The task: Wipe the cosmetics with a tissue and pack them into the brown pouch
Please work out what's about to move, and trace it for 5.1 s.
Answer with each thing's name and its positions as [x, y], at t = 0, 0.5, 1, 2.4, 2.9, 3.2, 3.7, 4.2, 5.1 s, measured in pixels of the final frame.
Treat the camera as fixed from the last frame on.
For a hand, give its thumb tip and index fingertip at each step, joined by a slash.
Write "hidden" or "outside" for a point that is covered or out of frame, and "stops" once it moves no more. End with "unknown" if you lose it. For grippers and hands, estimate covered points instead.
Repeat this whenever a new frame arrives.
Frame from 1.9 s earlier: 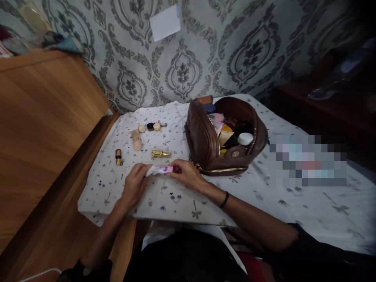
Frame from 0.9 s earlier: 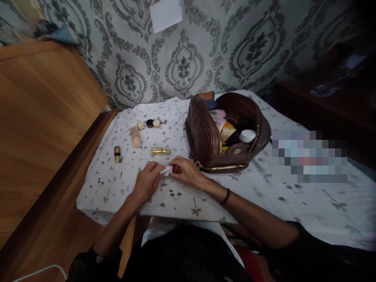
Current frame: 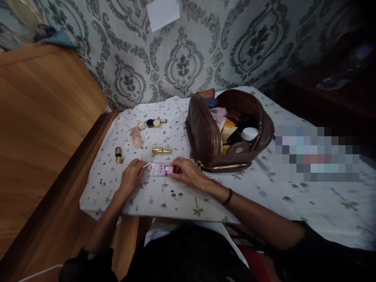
white tissue: [145, 166] [158, 169] [155, 179] [243, 174] [240, 186] [241, 188] [243, 176] [243, 172] [236, 176]
white and purple tube with pink cap: [162, 169] [165, 171] [166, 163] hidden hidden hidden [243, 137] [234, 142] [228, 140]
left hand: [145, 166]/[149, 165] [158, 171]/[161, 167] [158, 177]/[160, 178] [236, 184]/[232, 149] [215, 191]/[228, 166] [215, 191]/[228, 170] [228, 180]/[246, 158] [230, 175]/[248, 154] [223, 183]/[241, 154]
right hand: [169, 175]/[170, 171] [170, 174]/[167, 172] [164, 170]/[163, 164] unknown

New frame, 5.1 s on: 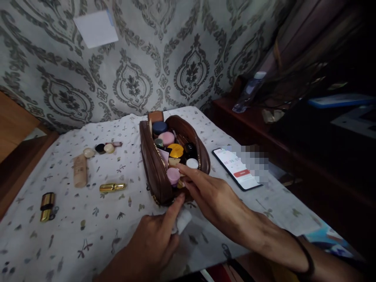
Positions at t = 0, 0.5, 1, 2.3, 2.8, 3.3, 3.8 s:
white tissue: [182, 221] [156, 236] [126, 229] [108, 187] [86, 203] [100, 195] [109, 197]
slim gold cosmetic tube: [112, 187] [112, 187] [112, 187] [115, 194] [105, 196] [105, 189] [114, 177]
left hand: [172, 230]/[183, 194] [152, 241]/[157, 211] [124, 231]/[129, 216] [106, 185]/[110, 188] [83, 181]/[91, 196] [87, 185]/[104, 190] [108, 192]/[112, 199]
right hand: [188, 182]/[170, 164] [205, 198]/[199, 193] [183, 216]/[176, 207] [117, 197]/[115, 196] [110, 201]/[109, 200] [104, 204]/[108, 199] [105, 192]/[117, 187]

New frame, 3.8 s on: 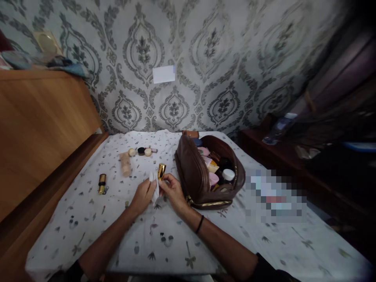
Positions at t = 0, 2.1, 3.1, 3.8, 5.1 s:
white tissue: [154, 186] hidden hidden hidden [151, 202]
slim gold cosmetic tube: [161, 172] [200, 139] [204, 138] hidden hidden
black and gold lipstick: [102, 183] [102, 183] [102, 183] [102, 183] [153, 194]
left hand: [156, 181]/[155, 190] [206, 166]/[207, 154] [211, 164]/[206, 154] [144, 173]/[143, 171] [154, 199]/[155, 189]
right hand: [157, 180]/[161, 181] [203, 141]/[203, 140] [213, 133]/[214, 137] unknown

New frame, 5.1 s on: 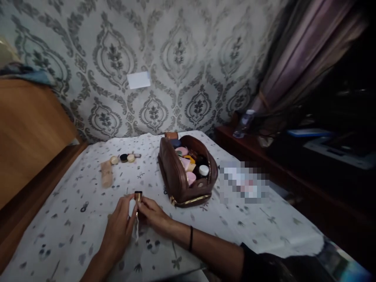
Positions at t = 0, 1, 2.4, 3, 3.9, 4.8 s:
white tissue: [133, 210] [133, 209] [121, 211] [126, 211] [132, 210] [134, 205]
black and gold lipstick: [138, 201] [138, 205] [138, 200] [136, 200] [134, 203] [145, 197]
left hand: [135, 207]/[137, 196] [135, 190]/[140, 187] [121, 193]/[123, 207] unknown
right hand: [136, 201]/[131, 205] [137, 210]/[134, 200] [135, 203]/[138, 199] [135, 203]/[140, 202] [132, 218]/[137, 212] [140, 196]/[141, 204]

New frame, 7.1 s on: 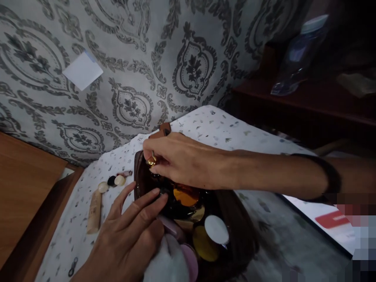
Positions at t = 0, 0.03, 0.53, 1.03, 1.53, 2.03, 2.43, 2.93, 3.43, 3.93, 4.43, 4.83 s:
white tissue: [167, 262] [168, 261] [176, 256] [99, 254] [93, 227] [118, 232] [115, 241] [109, 255] [101, 275] [107, 266] [110, 259] [116, 262]
black and gold lipstick: [152, 161] [153, 162] [158, 177] [157, 176] [157, 176] hidden hidden hidden hidden hidden hidden hidden
small pink lip gloss: [126, 173] [126, 173] [126, 173] [126, 173] [126, 173] [126, 173] [126, 173] [127, 163] [129, 242] [125, 250] [122, 250] [128, 247]
left hand: [152, 230]/[165, 229] [153, 230]/[165, 229] [152, 225]/[168, 221] [109, 220]/[120, 216] [95, 233]/[100, 210] [119, 227]/[120, 221] [119, 186]/[126, 178] [122, 176]/[127, 172] [102, 258]/[111, 241] [113, 252]/[124, 242] [101, 238]/[119, 228] [105, 262]/[126, 233]
right hand: [155, 162]/[154, 166] [155, 163]/[154, 168] [161, 178]/[157, 185] [162, 157]/[158, 167] unknown

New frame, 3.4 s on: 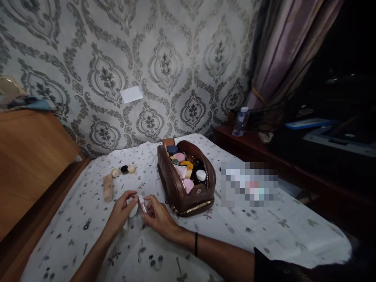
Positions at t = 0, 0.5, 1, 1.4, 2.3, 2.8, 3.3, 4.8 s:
white tissue: [133, 208] [138, 203] [135, 205] [145, 200] [133, 203] [128, 200] [145, 202] [143, 205]
small pink lip gloss: [142, 204] [143, 204] [138, 207] [144, 204] [144, 201] [139, 206] [147, 190] [153, 199]
left hand: [137, 196]/[137, 194] [146, 193]/[147, 194] [132, 189]/[141, 189] [144, 193]/[148, 190] [134, 192]/[135, 199] [129, 192]/[132, 198] [144, 205]/[145, 196] [143, 204]/[146, 204]
right hand: [143, 216]/[142, 201] [138, 218]/[140, 212] [136, 220]/[139, 206] [142, 214]/[146, 195] [146, 201]/[145, 194] [141, 212]/[143, 210] [145, 202]/[148, 199] [146, 214]/[152, 209]

